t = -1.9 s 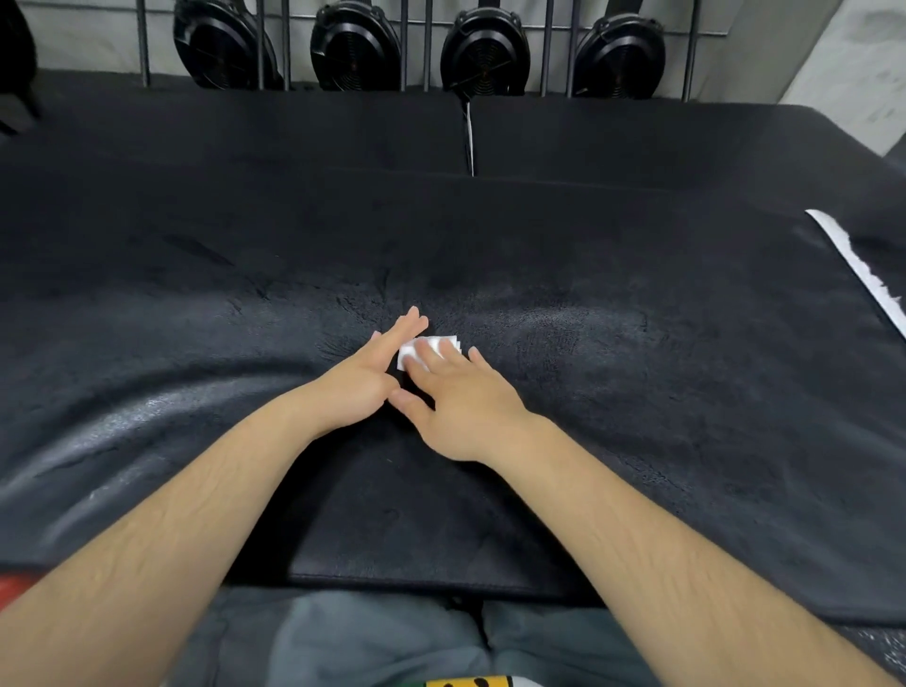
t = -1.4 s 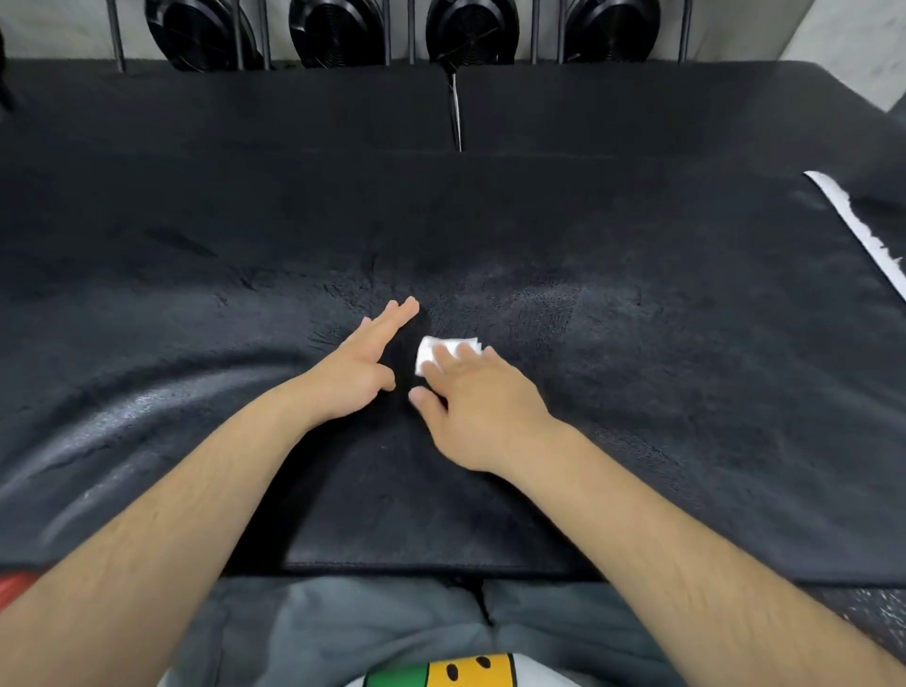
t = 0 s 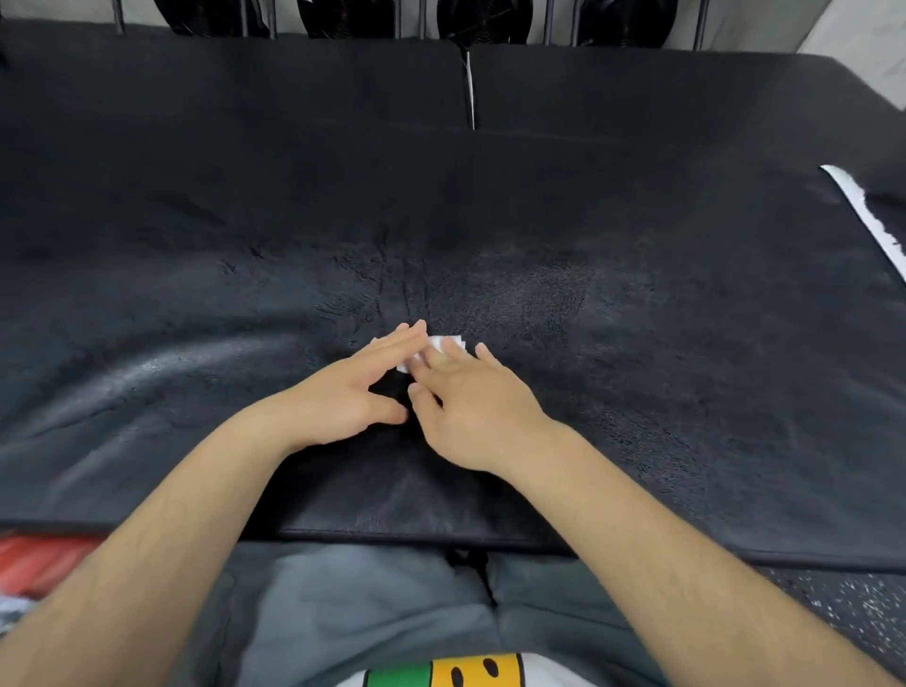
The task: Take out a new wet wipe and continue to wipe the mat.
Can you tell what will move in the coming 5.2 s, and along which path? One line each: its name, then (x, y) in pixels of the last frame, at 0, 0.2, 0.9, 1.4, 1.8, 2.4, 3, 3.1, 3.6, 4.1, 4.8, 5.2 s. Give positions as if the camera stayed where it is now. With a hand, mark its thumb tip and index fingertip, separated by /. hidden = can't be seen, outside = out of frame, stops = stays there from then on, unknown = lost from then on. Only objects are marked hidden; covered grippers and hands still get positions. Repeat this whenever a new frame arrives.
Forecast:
folded white wet wipe: (436, 348) (417, 382) (461, 413) (400, 398) (447, 415) (445, 447) (456, 478) (461, 497) (418, 532) (358, 519) (330, 459) (322, 422)
left hand: (395, 417)/(428, 332) (393, 418)/(424, 330) (400, 420)/(433, 336) (383, 437)/(412, 342) (392, 438)/(427, 375) (407, 433)/(435, 384) (403, 448)/(434, 392) (401, 444)/(435, 390) (380, 437)/(419, 381) (311, 495)/(343, 425) (304, 474)/(334, 422) (280, 455)/(302, 425)
right hand: (418, 381)/(407, 353) (412, 410)/(396, 407) (464, 421)/(451, 414) (395, 424)/(397, 432) (458, 431)/(427, 422) (474, 452)/(454, 467) (480, 470)/(454, 476) (482, 494)/(454, 506) (437, 513)/(409, 530) (378, 502)/(353, 519) (354, 464)/(331, 470) (344, 421)/(323, 430)

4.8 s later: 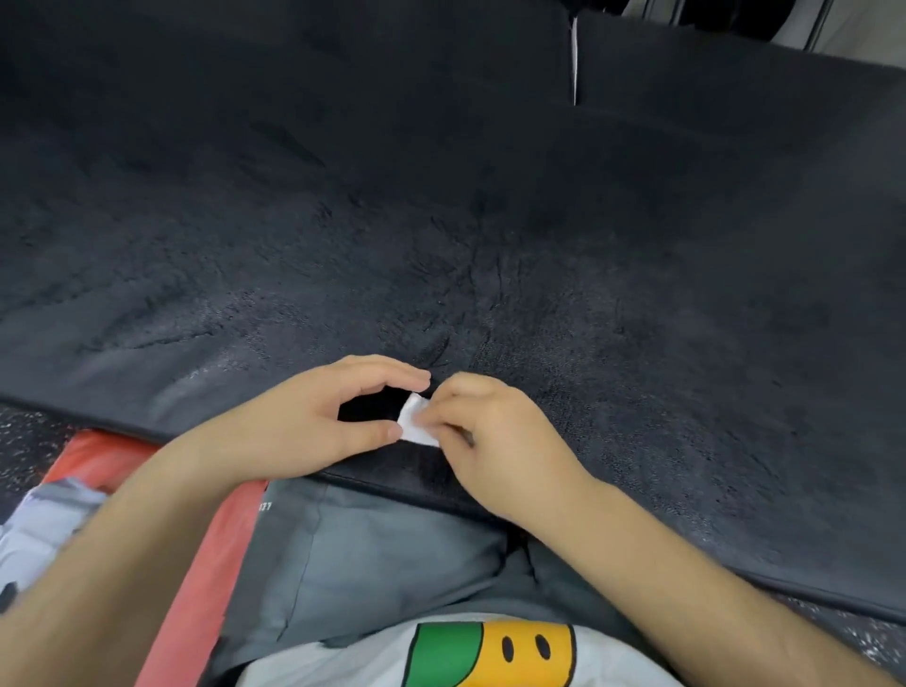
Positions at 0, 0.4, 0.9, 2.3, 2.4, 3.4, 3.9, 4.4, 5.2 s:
folded white wet wipe: (419, 421) (413, 383) (422, 379) (436, 268) (429, 253) (467, 227) (468, 186) (468, 204) (528, 155)
left hand: (393, 430)/(430, 386) (374, 407)/(401, 383) (384, 387)/(403, 359) (416, 367)/(422, 285) (419, 367)/(421, 283) (448, 256)/(425, 165) (454, 257)/(429, 167) (465, 226)/(461, 151) (470, 224)/(486, 135)
right hand: (442, 430)/(418, 431) (434, 385)/(412, 390) (441, 391)/(425, 399) (459, 278)/(435, 277) (454, 266)/(431, 268) (493, 248)/(463, 241) (493, 206)/(463, 197) (494, 225)/(472, 227) (545, 166)/(528, 160)

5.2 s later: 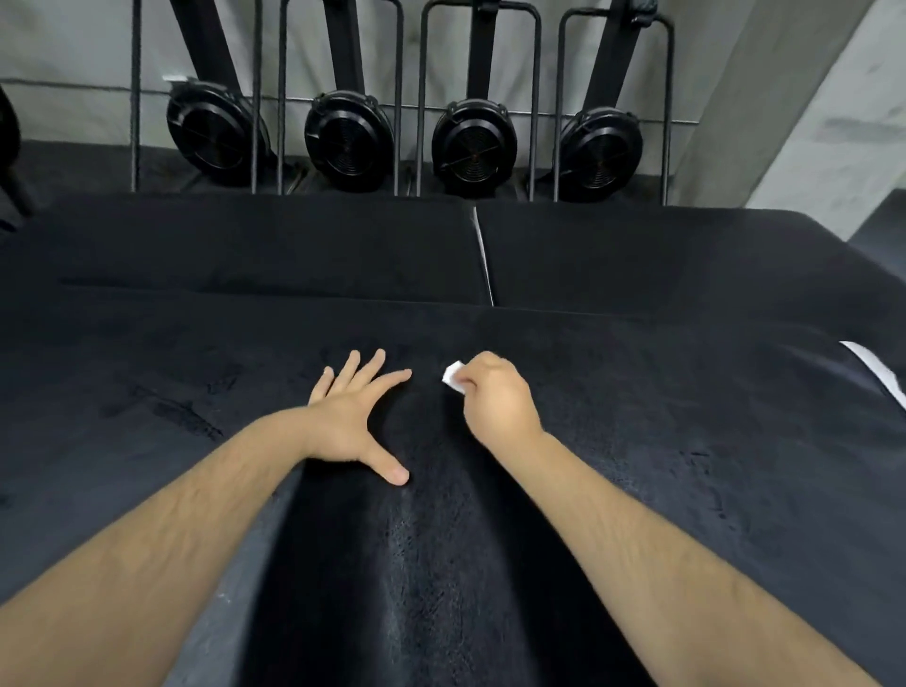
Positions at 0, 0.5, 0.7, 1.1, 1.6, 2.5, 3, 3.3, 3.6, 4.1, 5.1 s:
folded white wet wipe: (456, 377) (400, 381) (458, 336) (459, 308) (420, 348) (413, 341) (394, 318) (396, 368) (400, 378) (389, 373) (381, 416)
left hand: (407, 486)/(409, 368) (421, 426)/(400, 357) (425, 428)/(408, 351) (426, 427)/(411, 344) (428, 424)/(411, 340) (425, 413)/(395, 321) (423, 410)/(380, 317) (423, 414)/(385, 324) (417, 432)/(370, 343) (411, 433)/(371, 352) (392, 475)/(361, 390)
right hand: (475, 387)/(457, 380) (420, 392)/(402, 393) (486, 357)/(468, 357) (481, 318)/(462, 320) (430, 345)/(419, 348) (428, 339)/(411, 345) (408, 323)/(392, 316) (407, 373)/(396, 367) (416, 383)/(398, 371) (407, 383)/(383, 365) (390, 417)/(375, 415)

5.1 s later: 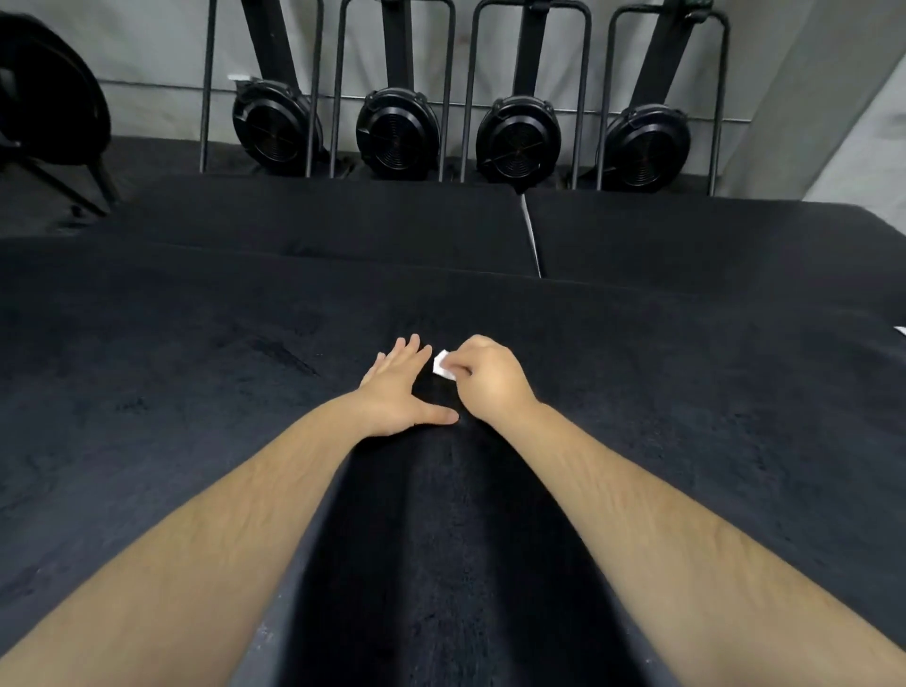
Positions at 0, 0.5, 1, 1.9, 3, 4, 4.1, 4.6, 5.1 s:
folded white wet wipe: (444, 365) (440, 406) (440, 434) (418, 466) (406, 529) (427, 627) (431, 613) (402, 674) outside
left hand: (456, 414)/(428, 342) (451, 456)/(438, 369) (422, 459)/(436, 373) (405, 479)/(423, 418) (388, 543)/(383, 528) (378, 614)/(396, 567) (374, 624)/(394, 576) (359, 630)/(394, 585) (353, 679)/(378, 639)
right hand: (454, 366)/(439, 365) (452, 405)/(435, 413) (454, 434)/(438, 450) (431, 469)/(414, 476) (413, 527)/(401, 543) (430, 620)/(423, 637) (437, 601)/(423, 615) (430, 668)/outside outside

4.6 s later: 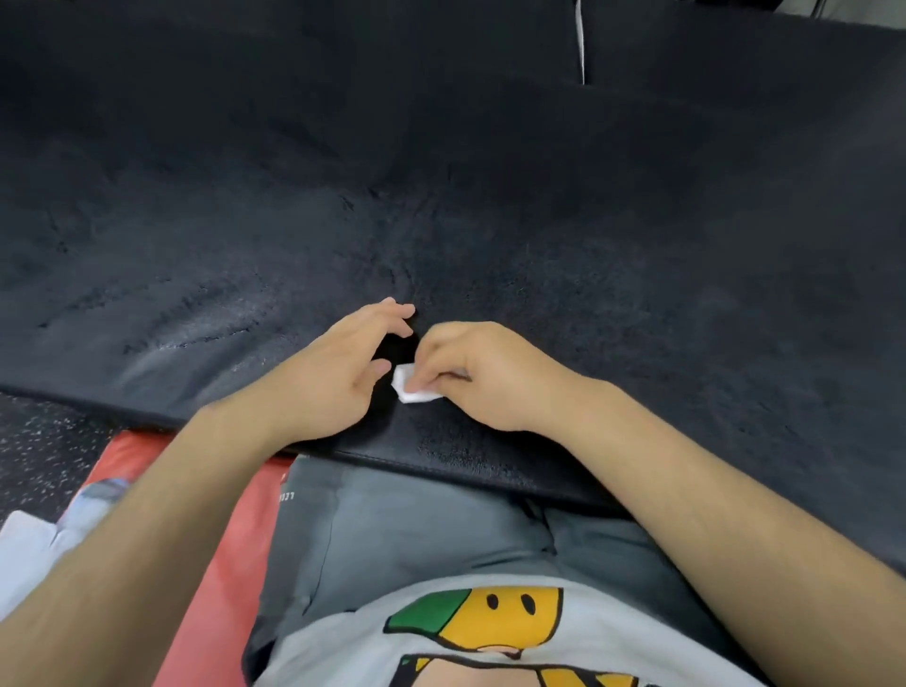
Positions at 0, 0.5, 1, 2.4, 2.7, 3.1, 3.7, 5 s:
folded white wet wipe: (415, 384) (458, 466) (370, 456) (380, 365) (366, 316) (401, 293) (402, 249) (399, 175)
left hand: (379, 358)/(410, 328) (373, 387)/(395, 360) (361, 384)/(399, 360) (370, 403)/(367, 370) (364, 350)/(359, 327) (401, 329)/(399, 300) (406, 280)/(403, 256) (403, 197)/(398, 178)
right hand: (438, 383)/(417, 395) (472, 445)/(455, 467) (397, 440)/(371, 466) (422, 331)/(394, 320) (436, 320)/(417, 298) (438, 292)/(446, 261) (421, 297)/(462, 230) (423, 253)/(476, 170)

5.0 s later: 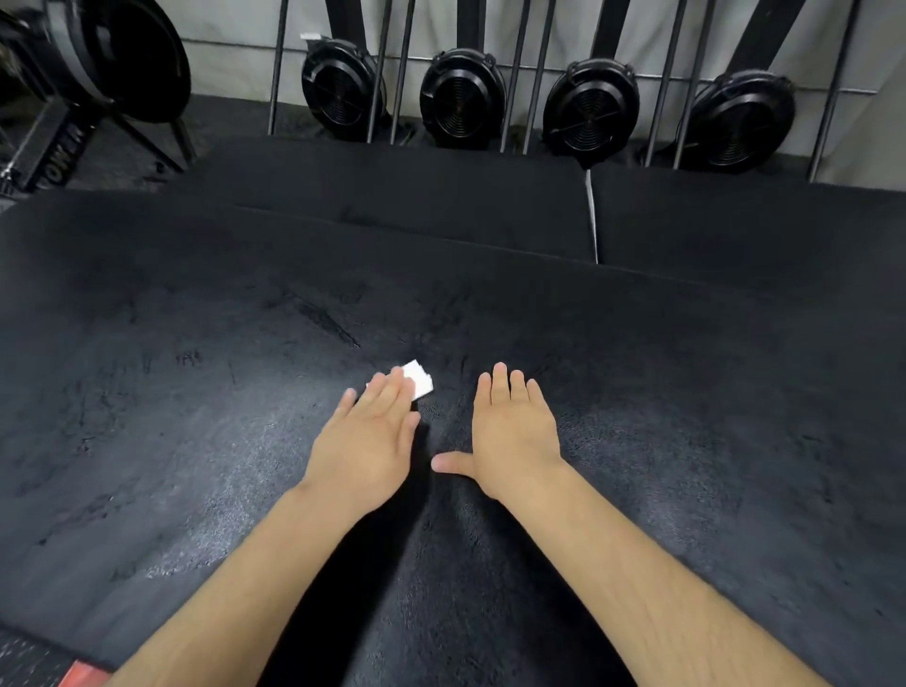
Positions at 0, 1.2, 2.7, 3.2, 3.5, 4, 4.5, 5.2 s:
folded white wet wipe: (411, 380) (456, 331) (492, 248) (489, 242) (490, 243) (482, 239) (530, 237) hidden
large black gym mat: (527, 382) (527, 382) (527, 382) (527, 382) (527, 382) (520, 362) (562, 369) (787, 432)
left hand: (412, 411)/(411, 374) (455, 354)/(455, 324) (487, 256)/(488, 247) (487, 263)/(485, 237) (487, 267)/(480, 248) (491, 263)/(475, 242) (552, 258)/(526, 246) (630, 311)/(650, 282)
right hand: (432, 455)/(489, 365) (455, 397)/(486, 360) (463, 371)/(503, 306) (544, 281)/(563, 243) (540, 283)/(566, 256) (547, 254)/(567, 253) (599, 251)/(611, 260) (650, 291)/(645, 270)

